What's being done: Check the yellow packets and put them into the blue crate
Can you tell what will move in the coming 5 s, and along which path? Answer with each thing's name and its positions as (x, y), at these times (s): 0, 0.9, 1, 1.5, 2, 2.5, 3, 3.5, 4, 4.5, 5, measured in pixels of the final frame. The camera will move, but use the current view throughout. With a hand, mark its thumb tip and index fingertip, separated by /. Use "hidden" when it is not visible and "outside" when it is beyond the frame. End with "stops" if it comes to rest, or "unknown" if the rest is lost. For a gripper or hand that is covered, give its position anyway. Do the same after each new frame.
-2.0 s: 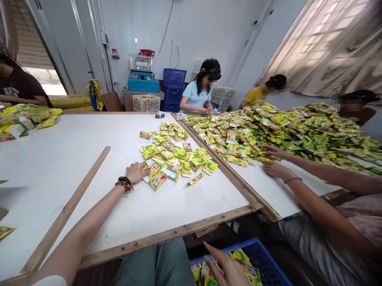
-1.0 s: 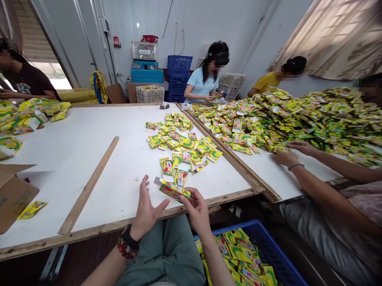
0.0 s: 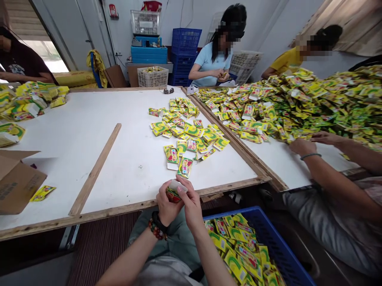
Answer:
yellow packet: (174, 191) (178, 190) (178, 187) (188, 201) hidden hidden hidden hidden hidden hidden hidden
yellow packet: (171, 156) (171, 156) (171, 156) (171, 156) (175, 172) (181, 194) (179, 194) (181, 193) (182, 197) (173, 195) hidden
yellow packet: (181, 148) (181, 148) (181, 148) (181, 148) (181, 148) (181, 148) (181, 148) (181, 148) (181, 148) (181, 148) (178, 156)
left hand: (182, 193)/(168, 182) (185, 191)/(177, 182) (182, 189)/(176, 183) (182, 196)/(187, 187) unknown
right hand: (178, 187)/(176, 178) (175, 182)/(172, 176) (174, 185)/(171, 175) (195, 199)/(187, 190) (203, 206)/(200, 195) (182, 189)/(177, 179) (181, 189)/(177, 180) (177, 196)/(177, 181) (177, 200)/(177, 181) (174, 198)/(168, 184) (215, 217)/(212, 205)

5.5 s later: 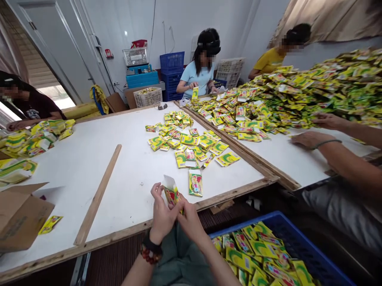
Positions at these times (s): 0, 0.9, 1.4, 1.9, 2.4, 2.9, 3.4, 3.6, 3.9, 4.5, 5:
yellow packet: (173, 195) (185, 206) (185, 206) (188, 213) hidden hidden hidden hidden hidden hidden hidden
yellow packet: (195, 184) (195, 184) (195, 184) (195, 184) (194, 186) (188, 205) (187, 204) (185, 202) (191, 208) (237, 223) hidden
yellow packet: hidden hidden hidden hidden (233, 154) (233, 154) (233, 154) (233, 154) (233, 154) (233, 154) (225, 152)
left hand: (177, 196)/(164, 184) (190, 212)/(183, 196) (193, 209)/(184, 195) (196, 218)/(187, 200) (188, 202)/(180, 186) (196, 210)/(183, 191) (195, 208)/(186, 196) (192, 207)/(185, 197) (197, 214)/(188, 202) (208, 229)/(194, 201) (195, 211)/(197, 208)
right hand: (174, 206)/(170, 187) (182, 204)/(175, 194) (182, 196)/(179, 190) (197, 209)/(190, 199) (195, 176)/(193, 175) (190, 193)/(191, 180) (185, 195)/(181, 188) (183, 205)/(177, 191) (187, 215)/(190, 190) (227, 219)/(221, 207) (223, 160)/(219, 148)

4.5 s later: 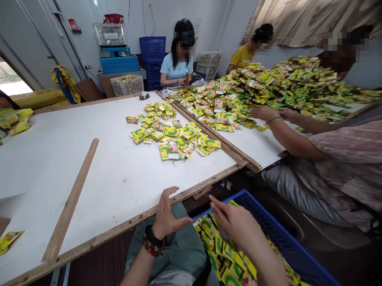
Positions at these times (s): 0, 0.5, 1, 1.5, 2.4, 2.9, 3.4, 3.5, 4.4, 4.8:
yellow packet: (213, 144) (205, 142) (169, 196) (167, 201) (164, 195) hidden hidden hidden hidden hidden
yellow packet: (204, 150) (204, 150) (204, 150) (204, 150) (204, 150) (172, 184) (163, 188) (165, 195) (162, 199) (160, 199)
left hand: (191, 217)/(178, 192) (180, 201)/(181, 198) (176, 199)/(163, 180) (175, 204)/(162, 189) (170, 199)/(168, 190) (170, 191)/(168, 181) (160, 191)/(156, 176) (169, 203)/(158, 178) (172, 202)/(166, 194) (165, 198)/(162, 196)
right hand: (207, 204)/(202, 194) (203, 150)/(200, 139) (175, 202)/(168, 182) (168, 192)/(164, 185) (161, 202)/(154, 188) (195, 201)/(183, 186) (160, 194)/(154, 183) (160, 197)/(154, 189) (161, 200)/(156, 190) (157, 202)/(152, 187)

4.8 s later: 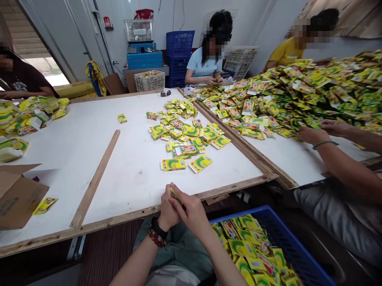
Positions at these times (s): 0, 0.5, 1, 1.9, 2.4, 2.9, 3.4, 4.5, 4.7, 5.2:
yellow packet: (173, 164) (177, 164) (172, 191) (179, 205) (177, 202) (178, 203) hidden hidden hidden hidden
yellow packet: (201, 164) (201, 164) (201, 164) (201, 164) (201, 164) (201, 164) (201, 164) (189, 198) (187, 198) (182, 194)
left hand: (180, 195)/(177, 193) (175, 171)/(175, 157) (178, 191)/(166, 173) (186, 207)/(175, 189) (187, 208)/(176, 194) (186, 205)/(181, 197) (185, 193)/(188, 188) (194, 205)/(187, 187) (195, 204)/(186, 187) (192, 206)/(186, 191)
right hand: (172, 198)/(168, 182) (223, 229)/(218, 212) (175, 199)/(170, 183) (184, 192)/(179, 184) (178, 200)/(174, 188) (174, 203)/(168, 190) (206, 184)/(206, 170) (188, 192)/(184, 185) (187, 192)/(182, 182) (181, 193)/(175, 180)

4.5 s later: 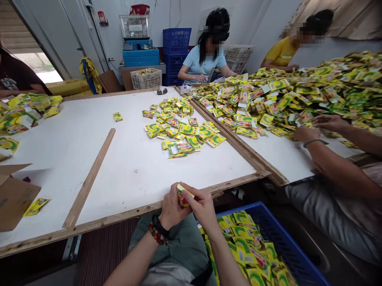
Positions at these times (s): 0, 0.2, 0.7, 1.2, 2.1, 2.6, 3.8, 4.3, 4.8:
yellow packet: (184, 196) (181, 196) (177, 192) (189, 206) hidden hidden hidden hidden hidden
yellow packet: (182, 148) (182, 148) (182, 148) (182, 148) (191, 166) (179, 188) (179, 191) hidden hidden
yellow packet: (177, 155) (177, 155) (177, 155) (177, 155) (177, 155) (177, 155) (177, 155) (181, 154) (174, 187)
left hand: (189, 204)/(182, 186) (189, 202)/(181, 186) (186, 204)/(181, 190) (192, 209)/(189, 192) (186, 158)/(185, 161) (184, 194)/(172, 177) (187, 200)/(185, 185) (180, 151)/(179, 156) (183, 189)/(170, 174)
right hand: (183, 190)/(179, 183) (181, 190)/(177, 181) (175, 191)/(170, 178) (184, 194)/(178, 187) (205, 191)/(211, 174) (186, 193)/(176, 187) (181, 195)/(176, 183) (218, 207)/(216, 197) (176, 201)/(172, 188)

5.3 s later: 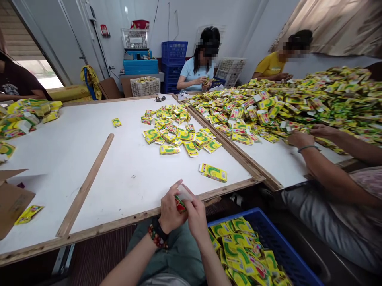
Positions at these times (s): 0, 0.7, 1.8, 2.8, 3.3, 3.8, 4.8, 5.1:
yellow packet: (213, 172) (213, 172) (184, 199) (175, 203) (177, 203) hidden hidden hidden
yellow packet: (170, 149) (170, 149) (170, 149) (170, 149) (170, 149) (172, 149) (178, 199) (177, 198)
left hand: (185, 204)/(180, 193) (183, 199)/(180, 192) (187, 205)/(181, 184) (182, 206)/(177, 198) (185, 213)/(185, 199) (174, 154)/(176, 149) (183, 207)/(176, 188) (184, 206)/(178, 193)
right hand: (182, 198)/(175, 189) (177, 199)/(170, 187) (184, 193)/(181, 187) (175, 204)/(169, 192) (178, 202)/(171, 190) (258, 249)/(256, 242) (179, 194)/(174, 186) (178, 192)/(174, 185)

